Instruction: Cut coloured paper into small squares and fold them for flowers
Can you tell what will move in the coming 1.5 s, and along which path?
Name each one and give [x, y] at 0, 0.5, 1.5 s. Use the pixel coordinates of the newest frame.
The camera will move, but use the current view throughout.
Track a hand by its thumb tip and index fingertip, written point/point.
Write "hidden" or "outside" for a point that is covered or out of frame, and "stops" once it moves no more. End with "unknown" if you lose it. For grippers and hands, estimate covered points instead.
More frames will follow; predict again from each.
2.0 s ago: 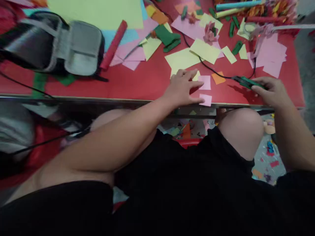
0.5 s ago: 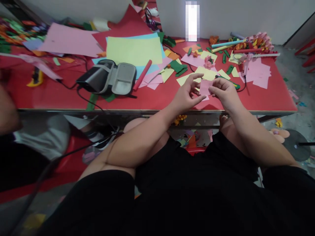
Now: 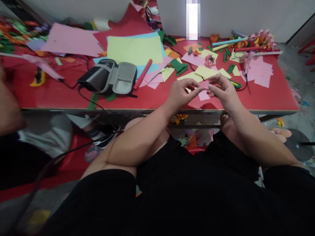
small pink paper square: [204, 85] [183, 87] [178, 84]
small pink paper square: [204, 96] [204, 96] [192, 93]
left hand: [207, 88]/[199, 92] [177, 88]/[178, 87] [179, 85]/[181, 83]
right hand: [203, 87]/[206, 81] [200, 90]/[199, 88] [189, 94]/[189, 89]

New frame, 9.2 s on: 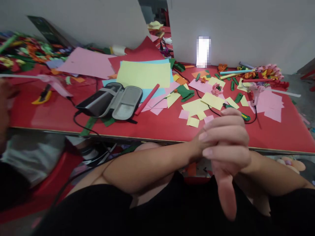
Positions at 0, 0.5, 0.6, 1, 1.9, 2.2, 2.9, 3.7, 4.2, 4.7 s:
small orange paper flower: hidden hidden hidden hidden hidden hidden hidden [174, 93] [202, 107] [205, 112]
right hand: [179, 147]/[190, 142] [230, 121]/[198, 131] [215, 135]/[181, 145] [201, 146]/[189, 145] [212, 121]/[223, 121] [213, 113]/[199, 128] unknown

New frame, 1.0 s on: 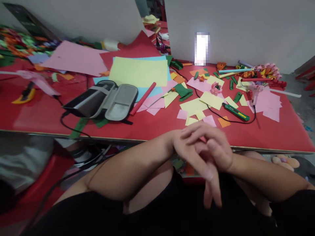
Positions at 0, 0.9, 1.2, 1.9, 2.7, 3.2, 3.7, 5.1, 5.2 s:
small orange paper flower: hidden hidden hidden hidden [172, 92] [201, 106] [204, 112] [207, 112] [208, 112]
right hand: [203, 150]/[189, 148] [213, 122]/[223, 121] [214, 114]/[199, 129] unknown

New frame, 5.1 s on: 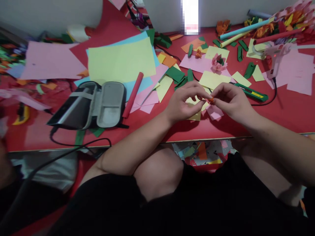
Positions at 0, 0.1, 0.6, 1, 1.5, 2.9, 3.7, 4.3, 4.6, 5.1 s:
left hand: [206, 103]/[210, 100] [207, 103]/[210, 100] [209, 101]/[209, 97] [206, 102]/[208, 96] [207, 106]/[210, 97] [208, 104]/[209, 95] [209, 103]/[210, 96] [210, 105]/[209, 96] [211, 105]/[209, 96] [211, 103]/[208, 93]

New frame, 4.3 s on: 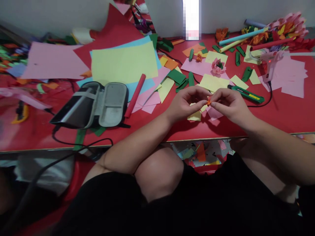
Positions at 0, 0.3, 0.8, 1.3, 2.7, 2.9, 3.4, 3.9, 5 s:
left hand: [210, 105]/[209, 98] [211, 105]/[209, 97] [211, 103]/[208, 95] [212, 102]/[208, 95] [208, 97]/[208, 93] [207, 96]/[207, 92] [212, 101]/[207, 96] stops
right hand: [205, 105]/[212, 105] [205, 106]/[211, 105] [205, 105]/[212, 105] [205, 105]/[212, 100] [207, 105]/[204, 105] [205, 106]/[205, 105] [204, 104]/[210, 106] [204, 103]/[209, 108] [206, 102]/[210, 102]

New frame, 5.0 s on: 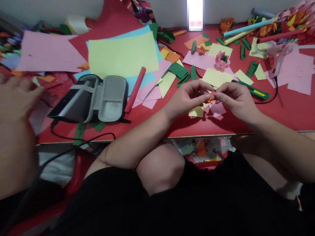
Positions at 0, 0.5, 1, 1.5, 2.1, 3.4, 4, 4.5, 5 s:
small orange paper flower: [212, 98] [210, 96] [210, 95] [218, 106] [225, 106] [222, 105] [223, 104] [219, 110] [219, 110]
small yellow paper square: [196, 112] [196, 112] [196, 112] [196, 112] [198, 110] [203, 112] [197, 110] [189, 110] [198, 103]
left hand: [218, 96]/[210, 92] [215, 92]/[209, 92] [213, 93]/[209, 92] [202, 91]/[203, 89] [195, 110]/[193, 103] [202, 114]/[200, 104] [195, 115]/[195, 101] [189, 109]/[188, 101] [200, 105]/[201, 95]
right hand: [211, 97]/[214, 98] [209, 99]/[213, 94] [207, 100]/[213, 97] [215, 108]/[220, 105] [227, 106]/[225, 104] [217, 109]/[219, 108] [217, 108]/[217, 105] [241, 85]/[247, 88] [285, 57]/[279, 57]

